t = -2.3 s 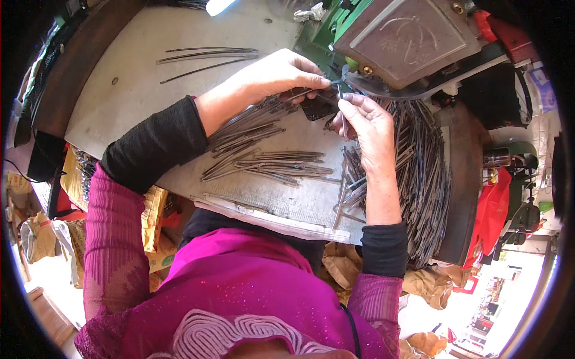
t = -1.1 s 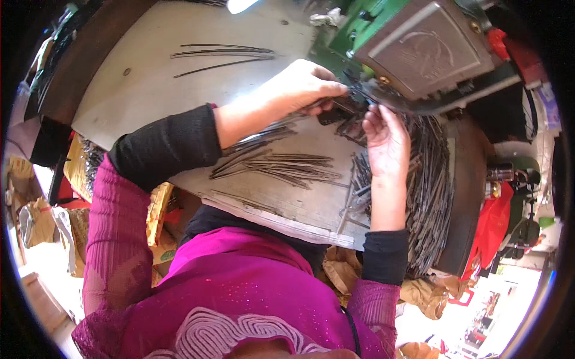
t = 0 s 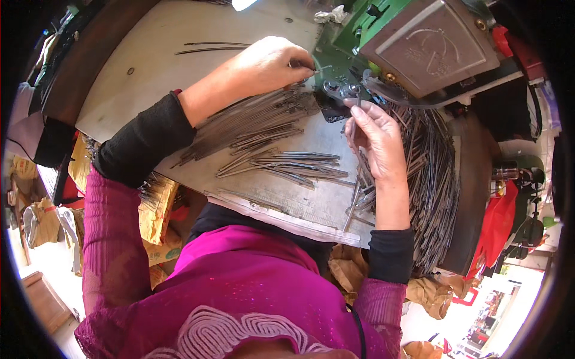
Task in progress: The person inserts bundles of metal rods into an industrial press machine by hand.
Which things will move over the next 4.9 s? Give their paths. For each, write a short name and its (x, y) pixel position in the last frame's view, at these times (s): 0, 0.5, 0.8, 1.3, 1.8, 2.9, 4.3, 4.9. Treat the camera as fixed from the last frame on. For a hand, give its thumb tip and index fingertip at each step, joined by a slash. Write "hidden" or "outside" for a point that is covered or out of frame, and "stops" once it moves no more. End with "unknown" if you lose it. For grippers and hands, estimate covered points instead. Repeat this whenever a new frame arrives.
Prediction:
hinged metal rod bundle: (356, 126) (361, 124) (361, 124) (360, 122) (360, 119) (357, 130) (334, 114) (349, 105)
thin curved wire: (313, 65) (339, 90) (339, 90) (337, 89) hidden hidden hidden hidden
left hand: (309, 73)/(308, 65) (335, 91)/(337, 83) (337, 92)/(338, 83) (336, 91)/(338, 82) (342, 92)/(339, 94) (351, 85)/(345, 97) (343, 112)/(334, 110) (349, 109)/(339, 105)
right hand: (358, 108)/(348, 105) (361, 105)/(355, 104) (362, 102)/(355, 103) (359, 103)/(353, 101) (362, 101)/(356, 101) (358, 112)/(355, 109) (341, 127)/(336, 125) (373, 112)/(364, 105)

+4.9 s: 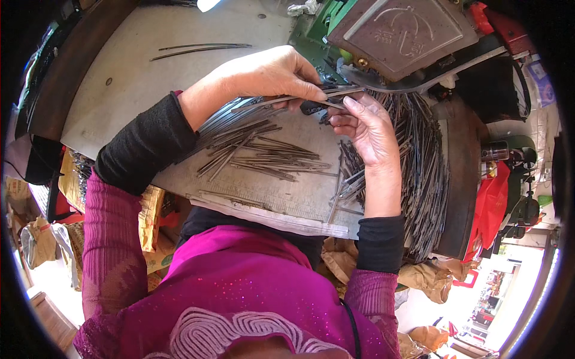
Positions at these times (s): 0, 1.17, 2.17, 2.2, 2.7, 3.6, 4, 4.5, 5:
hinged metal rod bundle: (323, 95) (334, 77) (339, 76) (339, 76) (320, 114) (317, 143) (316, 142) stops
left hand: (323, 99)/(314, 96) (317, 65)/(304, 78) (321, 67)/(312, 75) (320, 66)/(312, 74) (306, 94)/(294, 103) (311, 74)/(306, 69) (316, 77)/(317, 71) (321, 79)/(322, 77) (327, 78)/(323, 80)
right hand: (349, 100)/(340, 94) (372, 91)/(366, 85) (389, 97)/(386, 82) (389, 97)/(386, 82) (318, 119)/(322, 103) (317, 132)/(314, 117) (316, 133)/(313, 118) (319, 131)/(316, 115) (321, 120)/(317, 109)

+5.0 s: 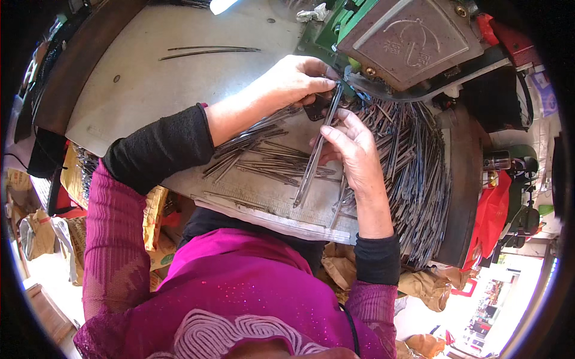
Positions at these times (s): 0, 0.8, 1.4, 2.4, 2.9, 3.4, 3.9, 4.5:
hinged metal rod bundle: (319, 145) (330, 146) (330, 144) (431, 176) hidden hidden hidden hidden
hinged metal rod bundle: hidden hidden hidden hidden hidden (341, 127) (347, 122) (337, 113)
short metal strut: hidden hidden hidden hidden (305, 150) (300, 134) (310, 107) (313, 89)
left hand: (335, 85)/(330, 86) (336, 90)/(331, 98) (337, 85)/(325, 100) (302, 150)/(304, 138) (300, 151)/(299, 137) (306, 136)/(304, 124) (310, 112)/(307, 106) (318, 95)/(313, 95)
right hand: (328, 126)/(324, 115) (337, 112)/(329, 108) (336, 107)/(330, 103) (426, 138)/(430, 133) (354, 130)/(349, 120) (349, 133)/(345, 124) (351, 121)/(356, 113) (336, 124)/(331, 111)

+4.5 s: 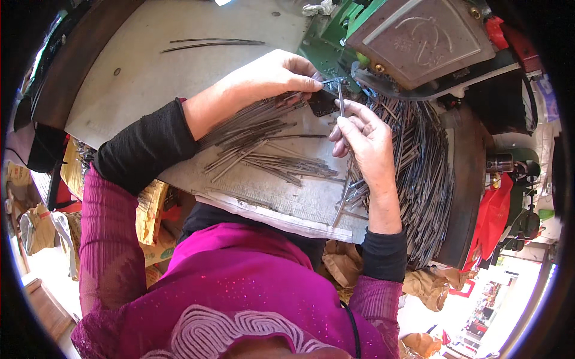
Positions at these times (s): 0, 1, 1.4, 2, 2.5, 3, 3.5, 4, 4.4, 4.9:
hinged metal rod bundle: (342, 109) (350, 107) (354, 96) (348, 115) (349, 118) (348, 117) (349, 115) (348, 115) (349, 116) (346, 127)
pair of thin curved wires: (213, 42) (213, 42) (213, 42) (210, 42) (275, 61) (305, 83) (314, 83) (318, 82) hidden hidden
short metal strut: (319, 84) (328, 81) (331, 84) (338, 128) hidden hidden hidden hidden hidden hidden
left hand: (324, 90)/(319, 91) (330, 82)/(325, 84) (335, 84)/(324, 94) (260, 48)/(257, 42) (286, 55)/(287, 55) (318, 76)/(329, 78) (323, 77)/(334, 77) (322, 85)/(327, 76) (333, 73)/(336, 80) (341, 78)/(343, 81)
right hand: (341, 120)/(336, 107) (350, 110)/(345, 100) (369, 107)/(364, 95) (385, 101)/(373, 95) (351, 106)/(340, 101) (346, 101)/(341, 97) (351, 99)/(343, 97) (349, 99)/(343, 98) (352, 104)/(344, 101) (349, 110)/(345, 106)

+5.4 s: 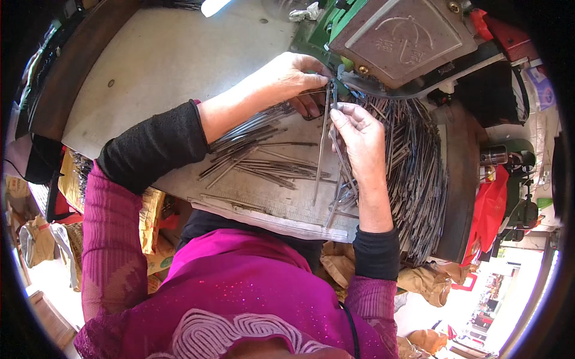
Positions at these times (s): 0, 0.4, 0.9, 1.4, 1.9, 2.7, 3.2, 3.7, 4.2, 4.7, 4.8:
hinged metal rod bundle: (332, 130) (328, 131) (308, 114) (322, 102) (339, 84) (339, 86) (342, 87) (321, 104) (328, 126) (320, 138) (320, 141)
left hand: (328, 80)/(326, 85) (328, 81)/(311, 97) (325, 108)/(309, 113) (316, 107)/(311, 105) (317, 74)/(306, 82) (316, 74)/(306, 83) (317, 75)/(309, 82) (301, 95)/(291, 101) (277, 73)/(280, 69) (275, 68)/(282, 59) (284, 66)/(285, 57)
right hand: (332, 112)/(330, 109) (332, 112)/(325, 113) (322, 123)/(315, 124) (349, 109)/(339, 104) (368, 99)/(360, 93) (370, 99)/(363, 94) (378, 102)/(375, 90) (333, 115)/(336, 102) (326, 124)/(325, 113) (320, 128)/(314, 115) (317, 129)/(313, 120)

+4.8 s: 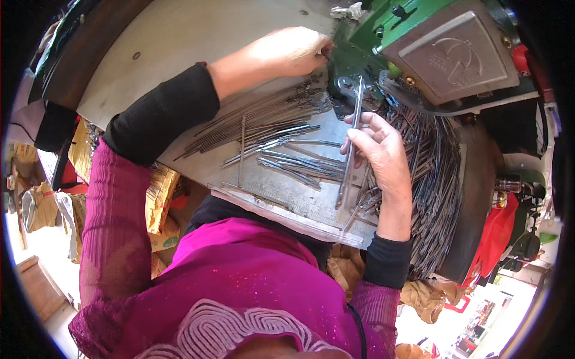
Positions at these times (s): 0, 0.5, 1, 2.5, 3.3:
left hand: (324, 62)/(326, 53) (354, 83)/(356, 80) (364, 86)/(364, 83) (367, 88)/(360, 98) (371, 89)/(362, 98)
right hand: (352, 132)/(347, 121) (346, 134)/(344, 125) (350, 134)/(346, 122) (369, 112)/(358, 105) (368, 110)/(361, 104)

